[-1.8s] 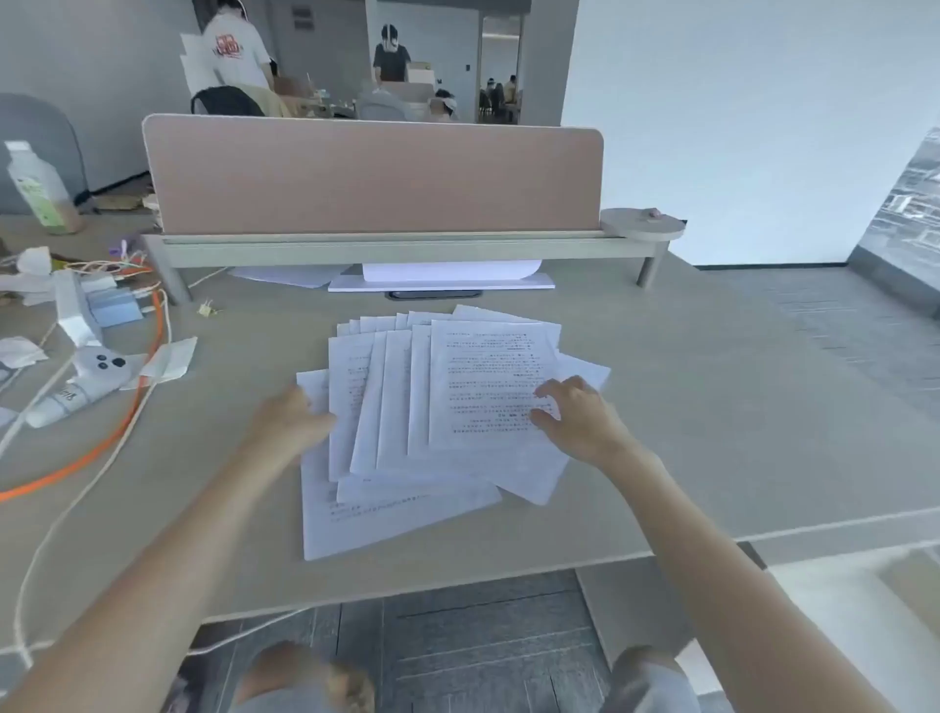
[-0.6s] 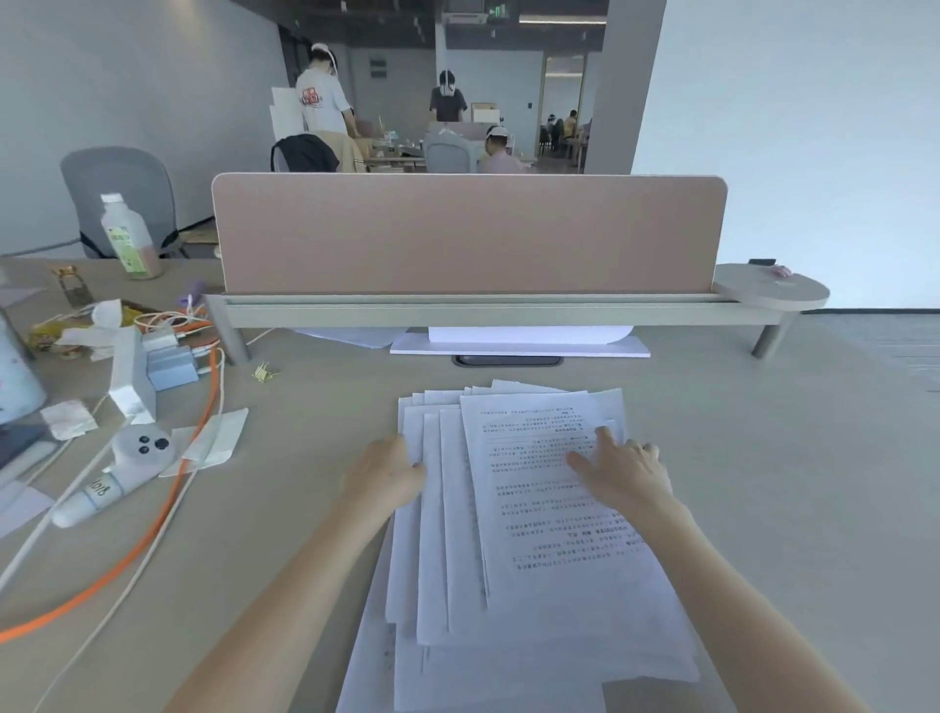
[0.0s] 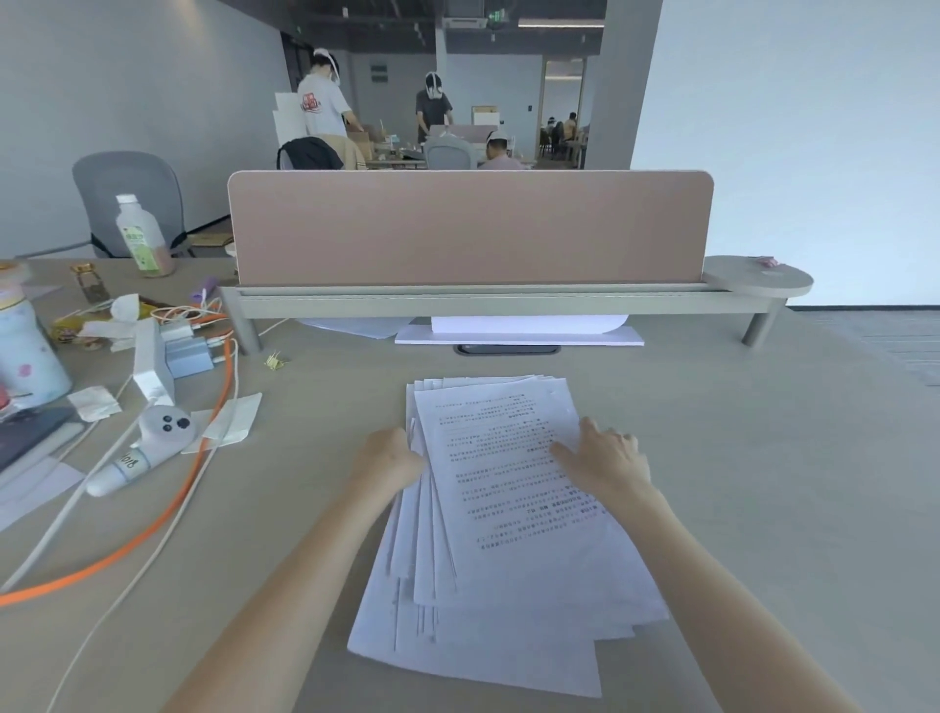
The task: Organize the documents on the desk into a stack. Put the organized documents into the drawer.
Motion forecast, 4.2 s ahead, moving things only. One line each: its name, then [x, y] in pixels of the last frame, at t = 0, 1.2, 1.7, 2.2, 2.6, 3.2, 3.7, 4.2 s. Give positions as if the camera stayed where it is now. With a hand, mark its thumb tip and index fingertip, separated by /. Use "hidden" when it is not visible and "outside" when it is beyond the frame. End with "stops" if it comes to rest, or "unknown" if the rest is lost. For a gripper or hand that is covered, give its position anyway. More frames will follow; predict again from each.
stack of printed white papers: [502, 522] [506, 475] [496, 317] [488, 304] [494, 342] [495, 365] [496, 366] [506, 371]
left hand: [395, 463]/[400, 463] [452, 427]/[454, 409] [428, 353]/[435, 290] [425, 347]/[426, 304] [427, 332]/[433, 317] [415, 318]/[426, 303] [428, 358]/[438, 355] [447, 378]/[453, 359]
right hand: [560, 440]/[585, 433] [555, 434]/[576, 428] [575, 324]/[576, 313] [559, 328]/[559, 303] [556, 314]/[561, 301] [577, 264]/[613, 183] [552, 328]/[567, 311] [566, 351]/[575, 331]

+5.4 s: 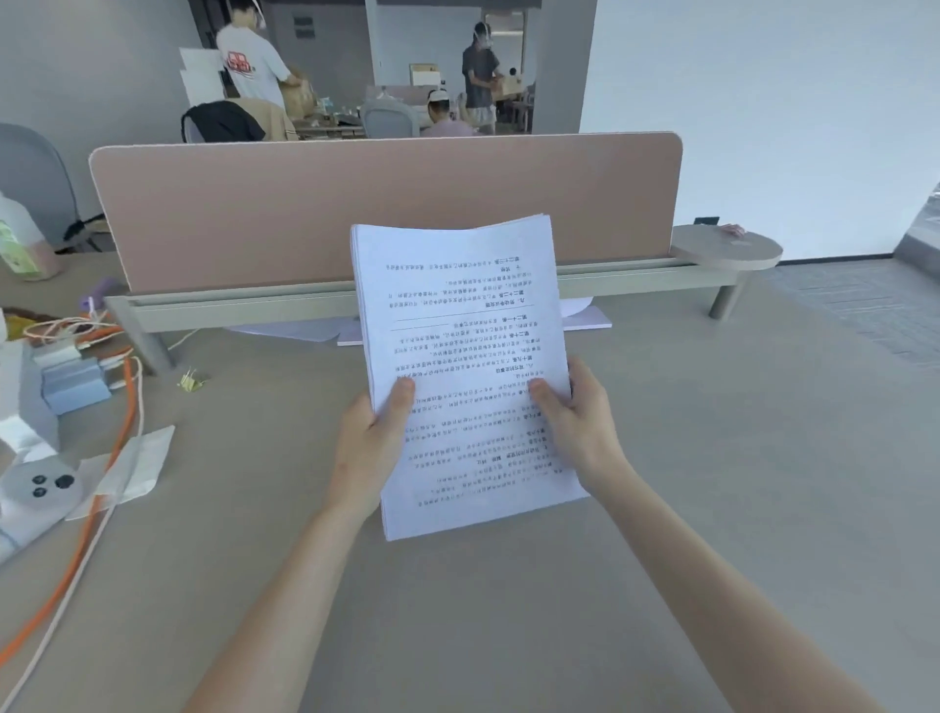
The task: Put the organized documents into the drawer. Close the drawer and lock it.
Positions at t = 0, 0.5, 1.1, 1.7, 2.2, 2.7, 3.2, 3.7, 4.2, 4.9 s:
stack of printed white papers: [467, 375] [625, 421] outside outside outside outside outside outside outside outside
left hand: [409, 379]/[425, 374] [523, 394]/[541, 392] outside outside outside outside outside outside outside outside
right hand: [536, 380]/[535, 373] [726, 405]/[734, 445] outside outside outside outside outside outside outside outside

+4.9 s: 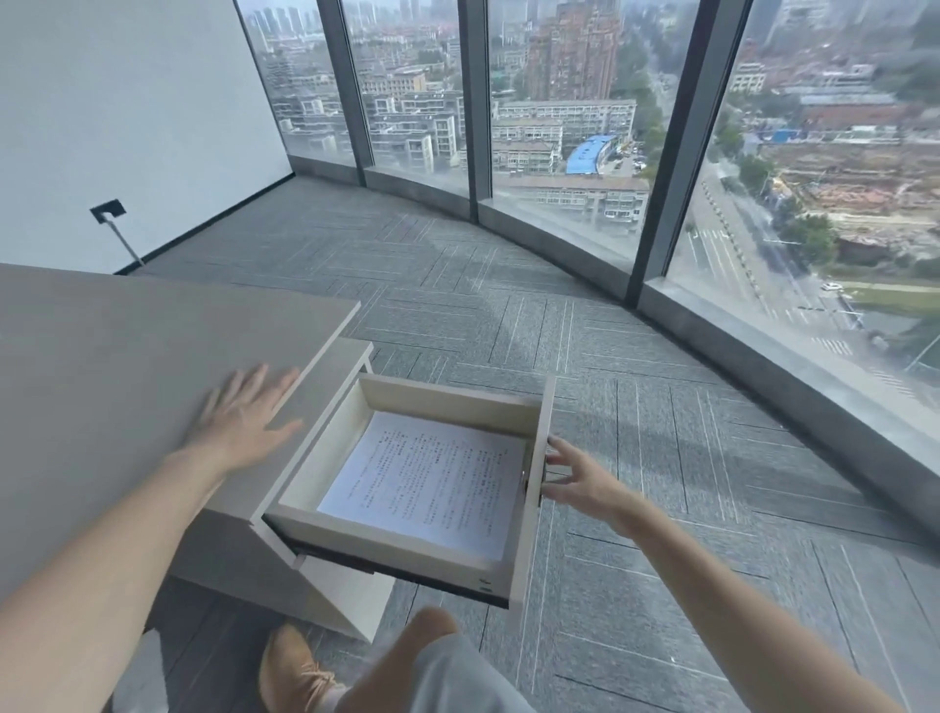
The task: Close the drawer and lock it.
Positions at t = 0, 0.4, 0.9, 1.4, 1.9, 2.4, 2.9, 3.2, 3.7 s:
light gray cabinet drawer: [419, 485] [389, 482] [360, 474] [354, 468] [334, 456] [323, 448] stops
left hand: [299, 419]/[291, 365] [300, 412]/[294, 361] [285, 426]/[294, 363] [282, 427]/[293, 362] [277, 425]/[292, 362] [283, 427]/[291, 362] [293, 431]/[292, 361] [293, 431]/[292, 361] [281, 420]/[283, 371]
right hand: [539, 495]/[542, 436] [489, 495]/[500, 424] [420, 477]/[436, 411] [373, 467]/[396, 406] [335, 456]/[363, 403] [318, 452]/[346, 398] [320, 453]/[344, 402] [322, 457]/[334, 409] [327, 446]/[338, 423]

